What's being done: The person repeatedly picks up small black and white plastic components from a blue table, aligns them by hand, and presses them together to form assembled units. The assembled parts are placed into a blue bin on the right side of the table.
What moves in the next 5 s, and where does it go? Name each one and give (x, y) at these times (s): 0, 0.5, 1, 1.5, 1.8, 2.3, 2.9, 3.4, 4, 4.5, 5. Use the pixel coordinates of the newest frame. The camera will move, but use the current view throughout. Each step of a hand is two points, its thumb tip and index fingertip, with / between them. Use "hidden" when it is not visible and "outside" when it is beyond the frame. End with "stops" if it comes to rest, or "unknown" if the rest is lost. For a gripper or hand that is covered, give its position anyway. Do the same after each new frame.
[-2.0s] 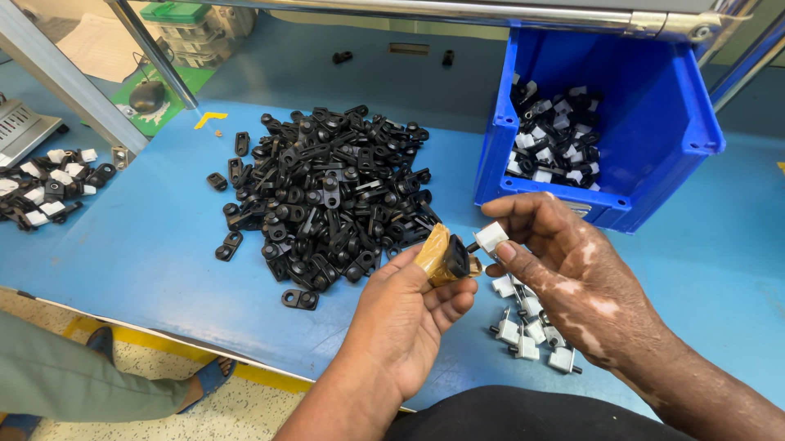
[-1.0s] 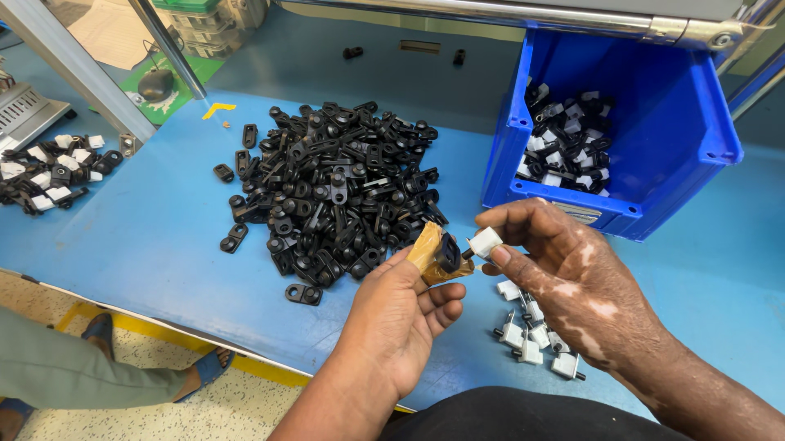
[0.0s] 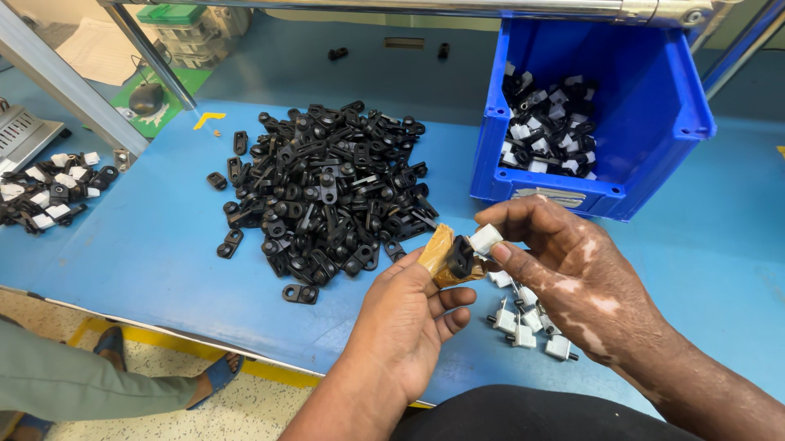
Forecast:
white plastic block with metal tab: (486, 239) (533, 235) (536, 254) (483, 243) (452, 235) (471, 224) (603, 210) (571, 216) (575, 184) (594, 184) (603, 180)
black oblong plastic cover: (460, 257) (501, 265) (518, 295) (457, 267) (426, 252) (442, 236) (561, 225) (549, 225) (545, 209) (555, 205) (551, 195)
left hand: (434, 274)/(453, 249) (480, 268)/(499, 253) (496, 299)/(517, 282) (432, 294)/(452, 262) (400, 270)/(423, 256) (417, 253)/(440, 242) (534, 199)/(558, 211) (527, 199)/(550, 214) (525, 203)/(531, 173) (541, 176)/(552, 158) (535, 179)/(520, 160)
right hand: (491, 254)/(480, 230) (546, 252)/(538, 225) (548, 272)/(540, 247) (486, 260)/(479, 235) (456, 251)/(449, 227) (475, 236)/(468, 213) (608, 225)/(613, 197) (578, 226)/(572, 196) (567, 205)/(594, 156) (577, 208)/(632, 165) (565, 201)/(617, 151)

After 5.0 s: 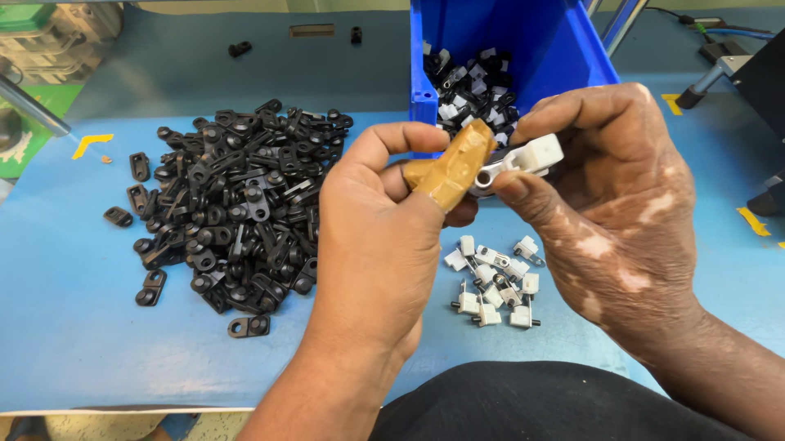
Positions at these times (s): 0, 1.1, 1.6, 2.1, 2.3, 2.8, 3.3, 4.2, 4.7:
white plastic block with metal tab: (535, 154) (519, 159) (503, 168) (532, 174) (521, 194) (493, 211) (481, 104) hidden hidden
black oblong plastic cover: (488, 179) hidden (475, 176) (520, 147) (524, 164) (525, 213) hidden hidden hidden
white plastic block with metal tab: (526, 247) (526, 247) (526, 247) (526, 247) (526, 247) (526, 247) (526, 247) (492, 238) (505, 229)
left hand: (470, 165)/(451, 146) (471, 144)/(450, 118) (478, 103)/(441, 58) (479, 126)/(474, 90) (491, 162)/(498, 97) (390, 173)/(463, 167) (315, 195)/(318, 173) (334, 188)/(339, 166) (329, 193)/(333, 174)
right hand: (503, 185)/(545, 124) (493, 180)/(502, 133) (486, 205)/(521, 134) (502, 225)/(590, 126) (493, 250)/(563, 155) (463, 251)/(509, 190) (550, 159)/(566, 125) (487, 253)/(487, 235) (505, 236)/(500, 227)

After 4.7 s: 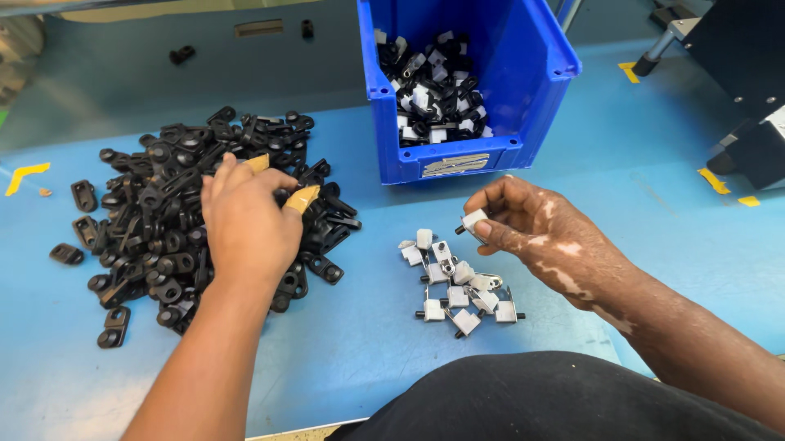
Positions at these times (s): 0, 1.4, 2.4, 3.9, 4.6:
white plastic block with metal tab: (475, 222) (482, 179) (525, 149) (580, 163) (521, 209)
black oblong plastic cover: hidden (437, 173) (491, 195) (514, 164) (526, 151)
left hand: (290, 202)/(292, 181) (410, 186)/(450, 193) (475, 156)/(472, 125) (542, 72)/(511, 50) (474, 164)/(480, 124)
right hand: (476, 228)/(470, 219) (495, 190)/(493, 151) (507, 177)/(531, 112) (542, 170)/(577, 119) (496, 237)/(589, 148)

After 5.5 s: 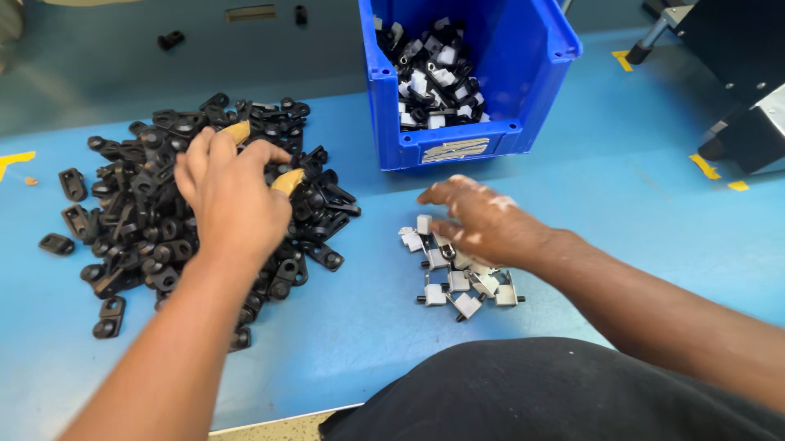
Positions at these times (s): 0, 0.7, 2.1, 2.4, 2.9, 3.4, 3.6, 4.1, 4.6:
white plastic block with metal tab: (424, 225) (461, 162) (445, 154) (403, 158) (421, 130) (523, 91) (578, 85) (513, 124) (493, 167)
black oblong plastic cover: hidden (422, 171) (420, 203) (377, 186) (397, 183) (482, 124) (491, 112) (464, 140) (467, 129)
left hand: (285, 184)/(286, 162) (406, 186)/(436, 182) (397, 166)/(387, 143) (348, 181)/(337, 135) (369, 166)/(354, 145) (452, 112)/(431, 96) (437, 93)/(440, 83) (441, 90)/(411, 59) (410, 116)/(408, 91)
right hand: (423, 229)/(418, 208) (469, 179)/(463, 140) (438, 192)/(463, 118) (398, 196)/(418, 123) (420, 165)/(440, 98) (497, 132)/(548, 48) (528, 126)/(527, 87) (471, 149)/(480, 96) (475, 206)/(521, 131)

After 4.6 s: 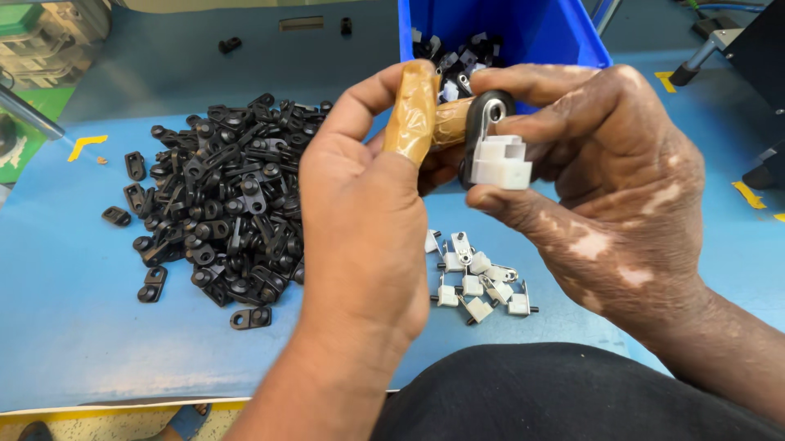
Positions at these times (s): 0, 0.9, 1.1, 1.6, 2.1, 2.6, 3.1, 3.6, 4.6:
white plastic block with metal tab: (500, 162) (489, 218) (501, 107) hidden hidden hidden hidden hidden hidden
black oblong plastic cover: (481, 129) (490, 95) (491, 91) hidden hidden hidden hidden hidden hidden
white plastic block with metal tab: (461, 245) (461, 245) (461, 245) (459, 254) (468, 180) (489, 166) (501, 133) (534, 138) (557, 132)
black oblong plastic cover: hidden hidden hidden (390, 199) (461, 207) (459, 169) (501, 171) (502, 193) (512, 145)
left hand: (432, 115)/(433, 94) (477, 200)/(464, 170) (384, 203)/(376, 192) (372, 188)/(382, 178) (438, 194)/(450, 179) (440, 173)/(465, 183) (489, 162)/(491, 122) (509, 134)/(499, 124) (497, 121)/(480, 93)
right hand: (481, 196)/(529, 131) (473, 249)/(465, 181) (535, 146)/(540, 106) (458, 255)/(454, 246) (474, 210)/(461, 179) (496, 184)/(484, 153) (509, 157)/(497, 127) (510, 173)/(544, 121) (525, 162)/(535, 123)

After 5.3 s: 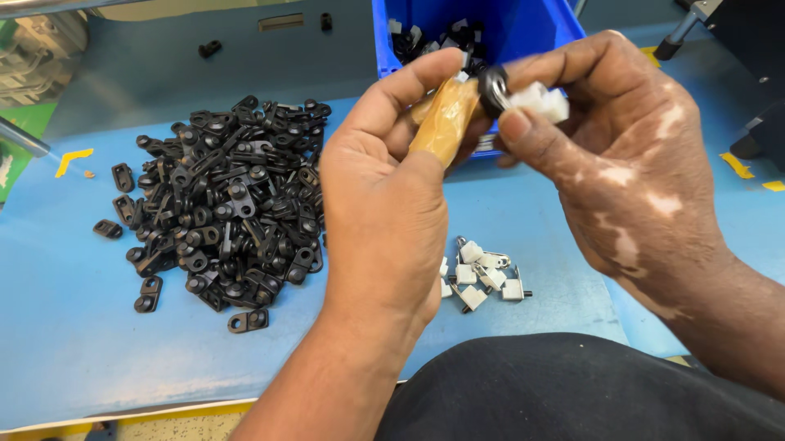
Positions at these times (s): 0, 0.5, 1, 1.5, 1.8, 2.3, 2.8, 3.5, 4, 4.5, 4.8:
white plastic block with metal tab: (540, 104) (509, 154) (490, 146) (460, 73) hidden hidden hidden hidden hidden hidden hidden
black oblong plastic cover: (493, 89) (513, 121) (503, 126) (467, 85) hidden hidden hidden hidden hidden hidden hidden
white plastic block with metal tab: (419, 231) (419, 231) (419, 231) (419, 231) (419, 231) (444, 164) (445, 139) (468, 112) (482, 102) (519, 80) (501, 74)
black oblong plastic cover: hidden hidden hidden hidden hidden (395, 189) (420, 142) (449, 142) (458, 156) (454, 102) (437, 94)
left hand: (462, 111)/(457, 69) (487, 122)/(486, 98) (434, 129)/(467, 127) (392, 238)/(379, 224) (342, 211)/(344, 196) (370, 176)/(392, 176) (397, 148)/(430, 161) (426, 129)/(427, 115) (439, 129)/(434, 113) (422, 65)/(435, 74) (399, 67)/(403, 59)
right hand: (508, 127)/(522, 86) (481, 188)/(540, 106) (489, 186)/(511, 107) (499, 153)/(519, 104) (425, 238)/(427, 211) (447, 188)/(431, 155) (455, 154)/(443, 122) (467, 139)/(476, 91) (469, 130)/(504, 81) (459, 114)/(479, 86) (442, 108)/(455, 73)

